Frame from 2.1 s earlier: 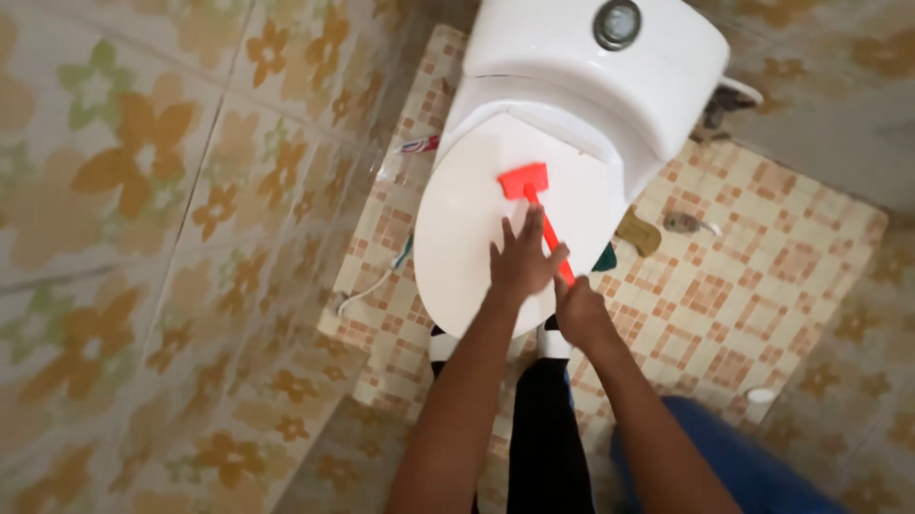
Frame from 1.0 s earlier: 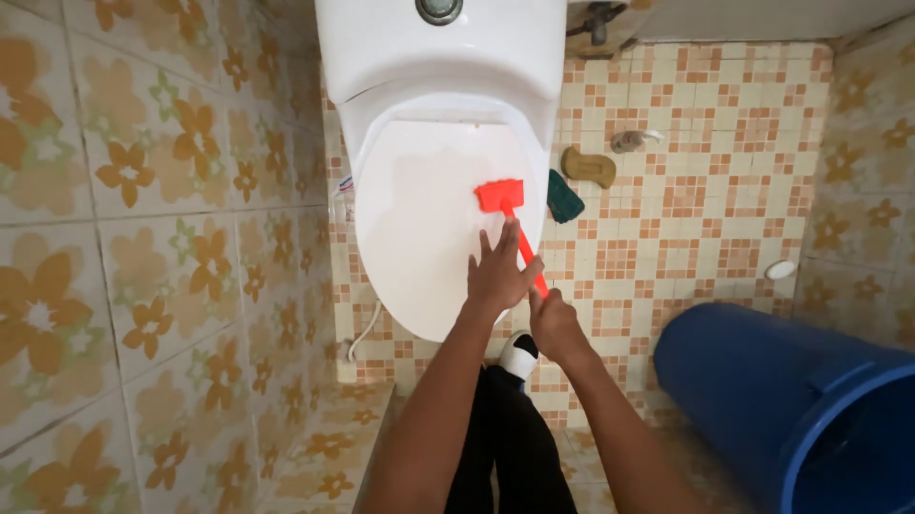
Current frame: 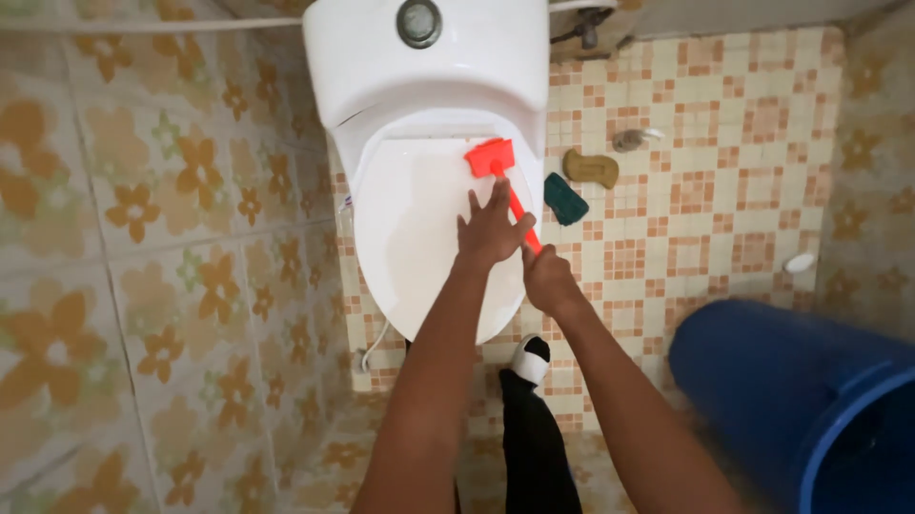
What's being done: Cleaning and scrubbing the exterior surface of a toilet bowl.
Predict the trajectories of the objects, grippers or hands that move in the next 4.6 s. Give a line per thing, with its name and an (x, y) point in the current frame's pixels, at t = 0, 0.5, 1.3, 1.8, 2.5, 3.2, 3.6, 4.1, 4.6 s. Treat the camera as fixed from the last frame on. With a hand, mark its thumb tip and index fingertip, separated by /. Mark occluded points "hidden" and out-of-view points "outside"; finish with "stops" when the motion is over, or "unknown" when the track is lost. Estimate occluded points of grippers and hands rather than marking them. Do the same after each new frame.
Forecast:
red long-handled scrub brush: (506, 187) (497, 198) (513, 200) (544, 225) (533, 216) (505, 183) (517, 194) (546, 187) (564, 194)
left hand: (532, 220)/(501, 178) (517, 235)/(493, 189) (534, 238)/(508, 190) (573, 261)/(538, 217) (567, 241)/(524, 208) (546, 204)/(497, 182) (559, 209)/(508, 192) (593, 196)/(534, 185) (615, 202)/(552, 191)
right hand: (523, 249)/(539, 265) (506, 259)/(520, 277) (524, 263)/(535, 280) (563, 285)/(576, 301) (564, 269)/(584, 277) (552, 232)/(578, 238) (569, 241)/(596, 237) (602, 221)/(624, 212) (622, 226)/(642, 217)

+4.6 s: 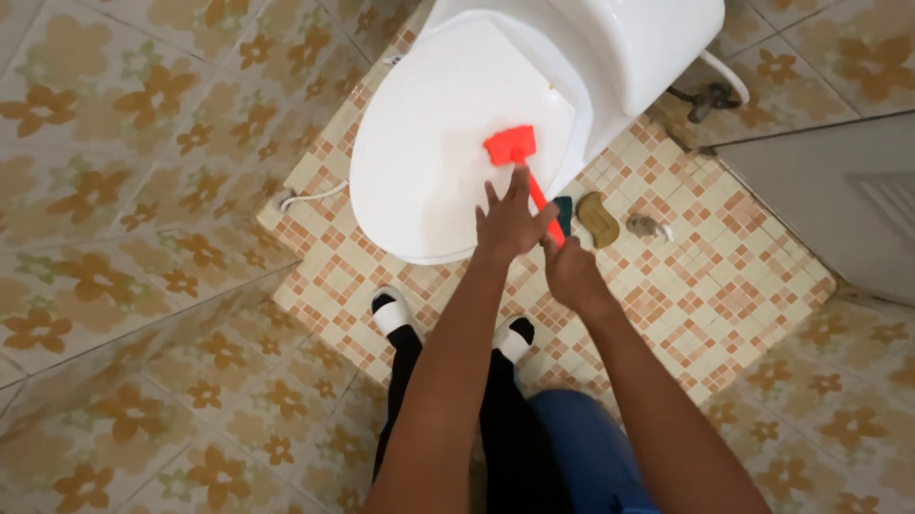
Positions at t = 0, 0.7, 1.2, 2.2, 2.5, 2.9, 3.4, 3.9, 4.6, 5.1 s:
red long-handled scrub brush: (528, 176) (454, 199) (421, 248) (423, 276) (432, 275) (463, 274) (462, 233) (511, 220) (552, 213) (556, 198)
left hand: (557, 211)/(521, 166) (480, 231)/(447, 191) (450, 278)/(413, 241) (456, 289)/(413, 269) (463, 286)/(418, 267) (497, 294)/(450, 266) (495, 258)/(454, 223) (539, 259)/(504, 211) (574, 254)/(548, 202) (579, 236)/(549, 188)
right hand: (546, 238)/(565, 251) (477, 265)/(500, 273) (447, 311)/(472, 317) (463, 323)/(492, 316) (470, 322)/(500, 315) (501, 328)/(530, 331) (491, 295)/(516, 302) (529, 289)/(546, 303) (557, 278)/(566, 302) (562, 258)/(571, 285)

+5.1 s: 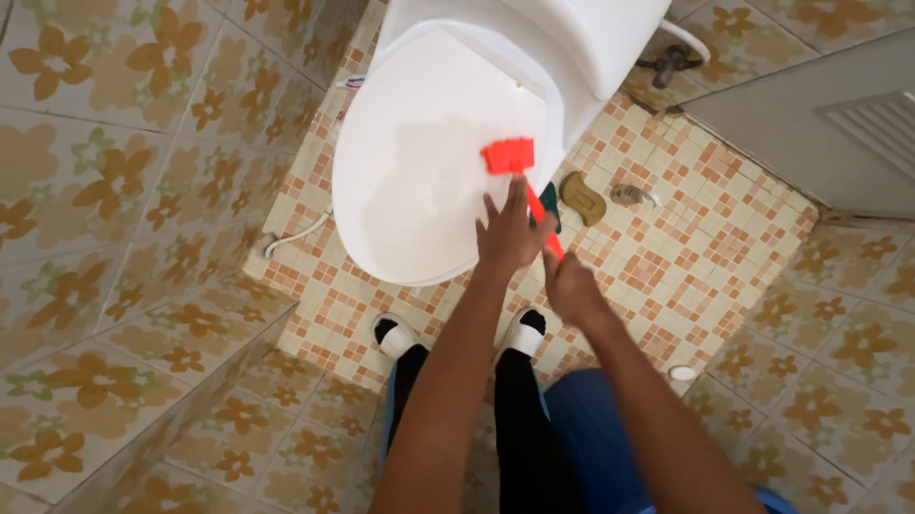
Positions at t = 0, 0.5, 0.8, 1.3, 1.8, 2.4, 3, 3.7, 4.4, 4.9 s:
red long-handled scrub brush: (526, 187) (492, 170) (451, 80) (458, 88) (470, 80) (530, 156) (556, 179) (552, 220) (520, 220) (473, 167)
left hand: (556, 221)/(517, 177) (521, 203)/(485, 160) (484, 110)/(447, 75) (493, 121)/(454, 83) (504, 104)/(458, 73) (564, 186)/(521, 147) (588, 210)/(545, 168) (586, 251)/(544, 213) (554, 249)/(511, 213) (503, 194)/(463, 157)
right hand: (544, 246)/(557, 270) (511, 237)/(528, 254) (467, 135)/(496, 167) (480, 153)/(503, 175) (497, 134)/(520, 164) (558, 219)/(573, 231) (583, 243)/(594, 255) (582, 284)/(593, 295) (552, 284)/(564, 293) (499, 228)/(520, 239)

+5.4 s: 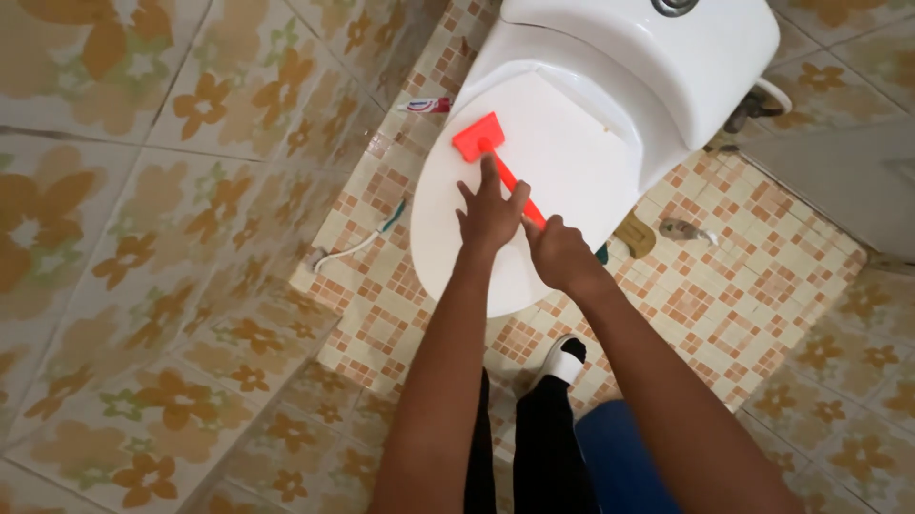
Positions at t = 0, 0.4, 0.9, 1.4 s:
red long-handled scrub brush: (500, 167) (467, 211) (471, 194) (520, 180)
left hand: (528, 186)/(484, 153) (496, 231)/(455, 203) (500, 215)/(456, 186) (551, 203)/(505, 167)
right hand: (527, 223)/(550, 241) (500, 266)/(526, 278) (502, 249)/(527, 264) (550, 240)/(573, 254)

